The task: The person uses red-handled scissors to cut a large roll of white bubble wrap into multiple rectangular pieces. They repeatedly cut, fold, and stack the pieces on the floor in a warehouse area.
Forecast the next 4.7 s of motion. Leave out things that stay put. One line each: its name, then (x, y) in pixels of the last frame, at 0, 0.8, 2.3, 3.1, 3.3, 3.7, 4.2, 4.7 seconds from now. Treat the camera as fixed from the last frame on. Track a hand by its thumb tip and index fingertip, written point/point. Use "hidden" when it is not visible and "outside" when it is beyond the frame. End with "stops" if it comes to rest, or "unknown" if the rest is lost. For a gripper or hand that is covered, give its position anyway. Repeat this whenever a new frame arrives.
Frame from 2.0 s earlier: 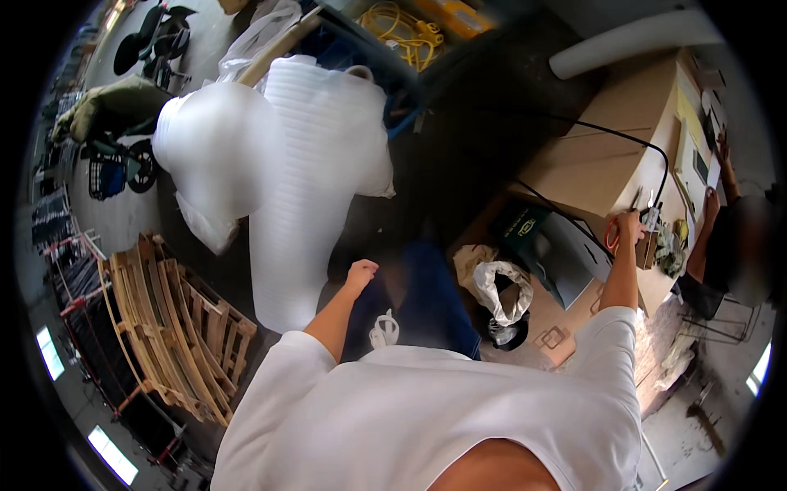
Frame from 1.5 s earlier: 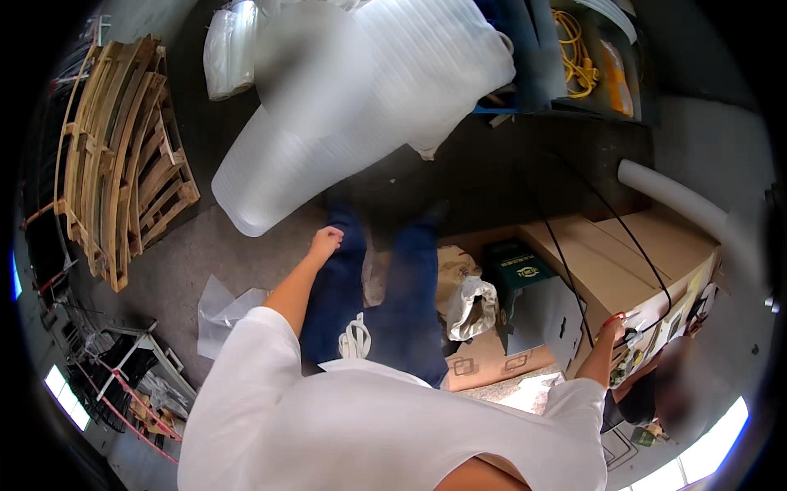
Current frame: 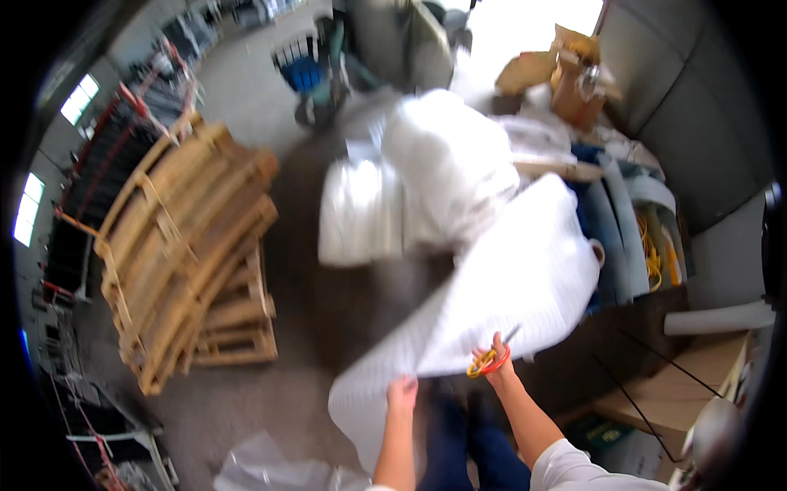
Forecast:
red and yellow handled scissors: (493, 356) (416, 215) outside outside outside outside outside outside
large white foam wrap sheet: (473, 301) (455, 246) (494, 448) (481, 465) (474, 432) (483, 422) (464, 451) (466, 459)
left hand: (405, 375)/(403, 371) (160, 376)/(158, 340) outside outside (397, 464)/(396, 458) (404, 447)/(402, 448) outside outside
right hand: (499, 332)/(486, 343) (331, 158)/(322, 157) outside outside outside outside outside outside

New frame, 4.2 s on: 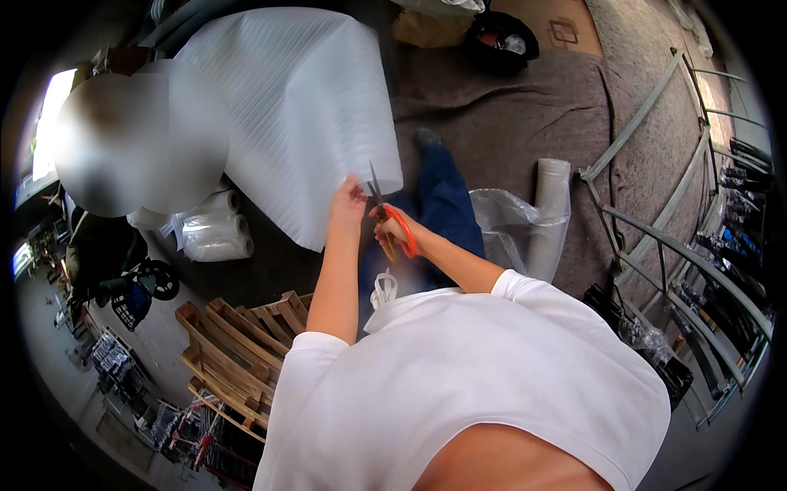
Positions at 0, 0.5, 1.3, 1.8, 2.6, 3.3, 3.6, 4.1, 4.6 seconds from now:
red and yellow handled scissors: (390, 221) (384, 211) (371, 169) (342, 135) (318, 76) (309, 63) (306, 67) (280, 82) (271, 82)
large white foam wrap sheet: (301, 123) (299, 121) (282, 139) (263, 137) (277, 110) (242, 73) (242, 66) (237, 58) (236, 50)
left hand: (353, 174)/(352, 178) (356, 184)/(356, 184) (364, 219)/(362, 219) (357, 270)/(356, 271) (374, 300)/(373, 304) (299, 70)/(278, 52) (278, 73)/(275, 54) (260, 87)/(259, 72) (260, 82)/(259, 65)
right hand: (376, 226)/(371, 218) (369, 192)/(370, 210) (349, 144)/(359, 166) (322, 117)/(334, 138) (306, 69)/(313, 79) (292, 60)/(304, 69) (293, 63)/(297, 76) (274, 76)/(267, 87) (267, 68)/(261, 87)

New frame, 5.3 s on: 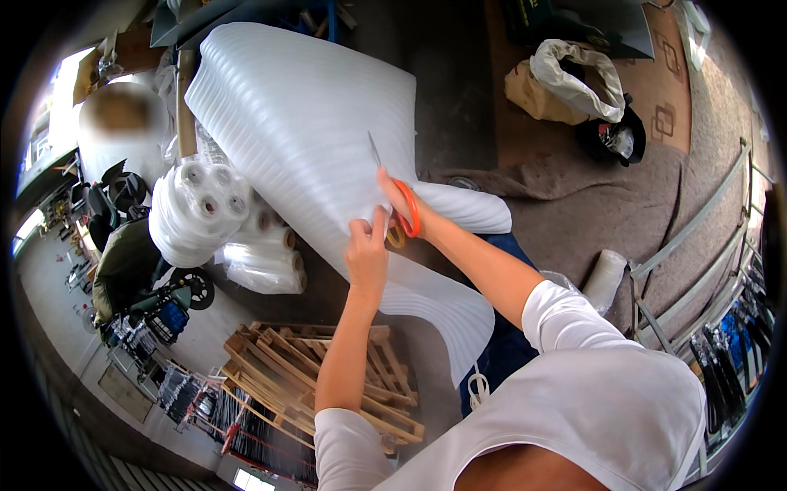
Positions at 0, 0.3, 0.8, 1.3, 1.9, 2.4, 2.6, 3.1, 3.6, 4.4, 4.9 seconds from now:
red and yellow handled scissors: (395, 196) (383, 172) (326, 183) (280, 243) (257, 234) (235, 199) (218, 182) (162, 155) (127, 145) (61, 148) hidden
large white foam wrap sheet: (320, 141) (311, 136) (255, 164) (224, 185) (193, 161) (185, 151) (179, 147) (158, 167) (147, 179) (154, 227) (156, 219)
white foam wrap strip: hidden hidden hidden hidden hidden hidden hidden hidden hidden (113, 175) (180, 75)
left hand: (373, 235)/(379, 208) (368, 267)/(376, 237) (340, 325)/(335, 302) (317, 276)/(273, 277) (233, 226)/(209, 206) (232, 209)/(214, 183) (227, 217)/(212, 194) (218, 253)/(198, 236) (211, 282)/(192, 270) (204, 303)/(188, 295) (177, 275)/(174, 268)
right hand: (382, 164)/(374, 196) (363, 144)/(356, 175) (304, 180)/(316, 188) (260, 237)/(271, 237) (235, 230)/(252, 232) (209, 172)/(232, 204) (196, 155)/(223, 185) (138, 144)/(167, 163) (104, 143)/(132, 152) (42, 165)/(65, 153) unknown

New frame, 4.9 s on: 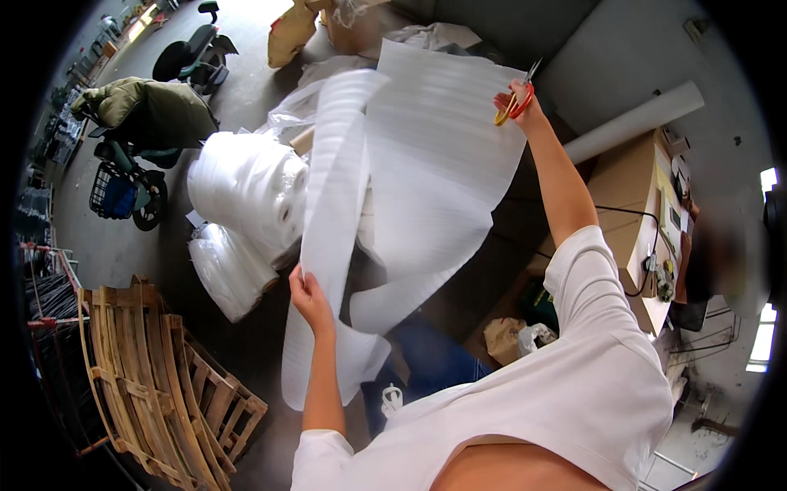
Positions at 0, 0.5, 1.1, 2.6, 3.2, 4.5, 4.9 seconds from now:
red and yellow handled scissors: (518, 96) (536, 167) (378, 275) (478, 360) (476, 419) (599, 459) outside
large white foam wrap sheet: (332, 221) (370, 238) (337, 345) (402, 315) (379, 368) (463, 443) (456, 410)
white foam wrap strip: (433, 178) (439, 234) stops
left hand: (307, 274)/(303, 264) (415, 201)/(411, 188) (265, 320)/(261, 307) (310, 400)/(312, 399) (298, 392)/(300, 395) (393, 460)/(396, 461) (403, 462)/(403, 460)
right hand: (510, 79)/(506, 85) (527, 162)/(516, 157) (343, 274)/(345, 259) (480, 346)/(480, 343) (467, 415)/(479, 409) (607, 454)/(604, 451) outside

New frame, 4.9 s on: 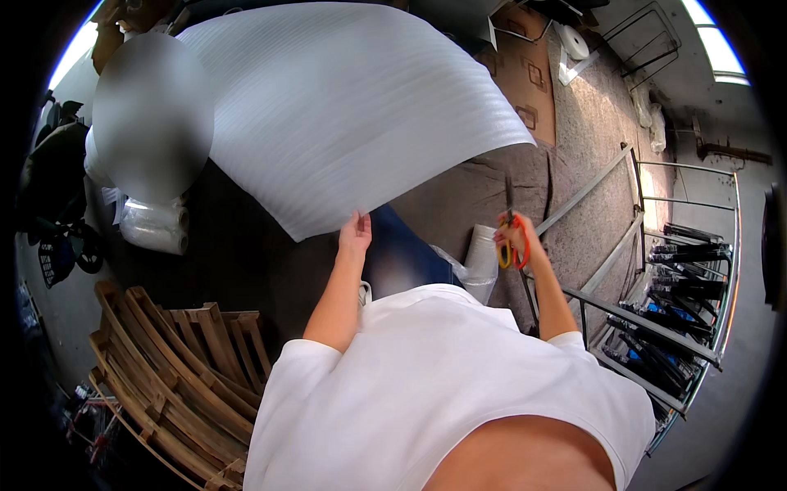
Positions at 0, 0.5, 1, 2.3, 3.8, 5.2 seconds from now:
red and yellow handled scissors: (512, 231) (403, 231) (390, 228) (363, 169) (334, 113) (319, 102)
large white foam wrap sheet: (350, 104) (340, 131) (325, 128) (305, 117) (280, 93) (252, 67)
left hand: (353, 209)/(354, 209) (350, 213)/(350, 213) (354, 192)/(358, 200) (362, 221)/(361, 228) (302, 110)/(305, 95) (293, 111)/(299, 99)
right hand: (503, 227)/(497, 217) (391, 230)/(388, 228) (377, 213)/(382, 228) (348, 149)/(350, 173) (325, 117)/(324, 119) (309, 82)/(311, 112)

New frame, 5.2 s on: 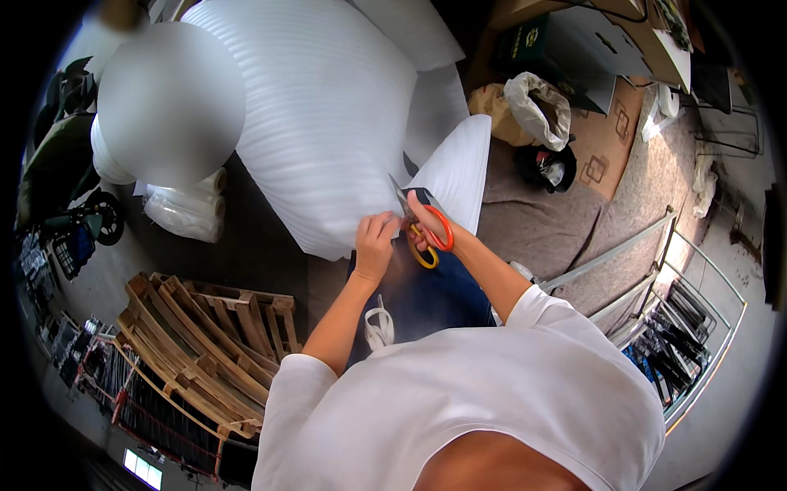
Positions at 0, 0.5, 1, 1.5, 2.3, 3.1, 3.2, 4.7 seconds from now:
red and yellow handled scissors: (421, 226) (417, 206) (420, 208) (406, 198) (363, 96) (315, 65) (312, 67) (232, 55)
large white foam wrap sheet: (326, 129) (342, 82) (357, 69) (350, 72) (284, 62) (223, 50) stops
left hand: (386, 229)/(396, 217) (381, 223)/(391, 208) (385, 192)/(390, 163) (378, 202)/(385, 177) (357, 241)/(363, 215) (327, 145)/(278, 118) (326, 135)/(277, 111) (257, 110)/(212, 100)
right hand: (411, 190)/(407, 230) (409, 183)/(407, 209) (411, 196)/(401, 210) (403, 161)/(387, 199) (350, 64)/(329, 91) (295, 62)/(300, 64) (293, 63)/(297, 65) (214, 42)/(222, 60)

